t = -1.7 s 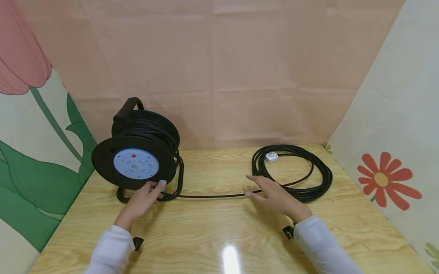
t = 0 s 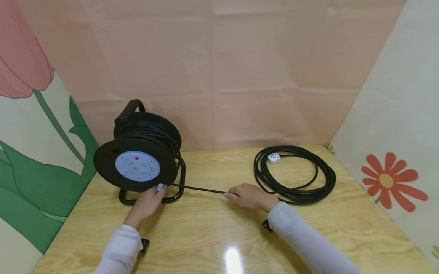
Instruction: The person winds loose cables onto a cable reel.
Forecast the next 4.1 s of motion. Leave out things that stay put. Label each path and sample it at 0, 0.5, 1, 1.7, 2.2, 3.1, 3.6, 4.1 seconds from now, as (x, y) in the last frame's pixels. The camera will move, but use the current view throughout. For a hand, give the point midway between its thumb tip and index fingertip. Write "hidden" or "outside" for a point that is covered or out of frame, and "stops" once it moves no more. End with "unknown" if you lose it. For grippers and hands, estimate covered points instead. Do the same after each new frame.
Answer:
left hand: (175, 192) (175, 191) (174, 192) (170, 193) (166, 193) (160, 192) (152, 190) (141, 188)
right hand: (237, 197) (245, 202) (249, 203) (256, 197) (262, 194) (291, 183) (289, 179) (291, 178)

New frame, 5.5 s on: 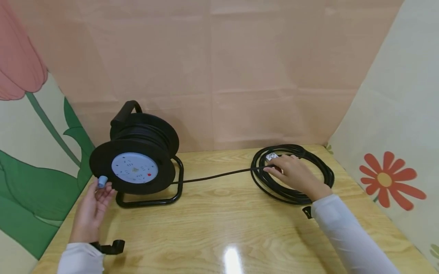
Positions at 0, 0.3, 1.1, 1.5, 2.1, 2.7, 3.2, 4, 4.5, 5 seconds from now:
left hand: (112, 179) (109, 174) (106, 162) (107, 160) (115, 152) (130, 148) (141, 149) (160, 155) (171, 161) (180, 170)
right hand: (280, 171) (281, 170) (281, 167) (277, 165) (271, 167) (260, 169) (258, 172) (248, 174) (240, 177) (235, 183)

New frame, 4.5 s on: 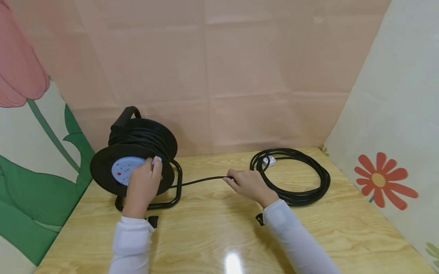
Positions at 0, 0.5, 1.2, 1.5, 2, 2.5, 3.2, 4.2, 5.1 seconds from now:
left hand: (170, 164) (178, 173) (182, 189) (180, 192) (179, 194) (177, 196) (175, 196) (168, 201) (160, 202)
right hand: (237, 180) (233, 185) (220, 187) (216, 188) (217, 189) (217, 192) (242, 183) (258, 169) (270, 174)

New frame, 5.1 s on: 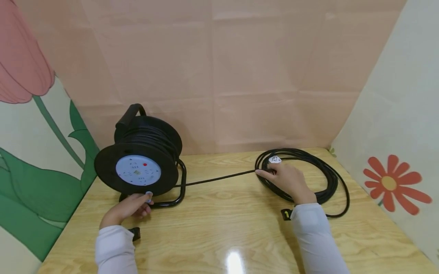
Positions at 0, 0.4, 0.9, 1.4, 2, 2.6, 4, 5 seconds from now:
left hand: (163, 201) (163, 201) (151, 200) (142, 199) (129, 191) (120, 183) (112, 165) (119, 156)
right hand: (276, 175) (280, 172) (273, 171) (274, 167) (267, 172) (269, 174) (267, 173) (263, 175)

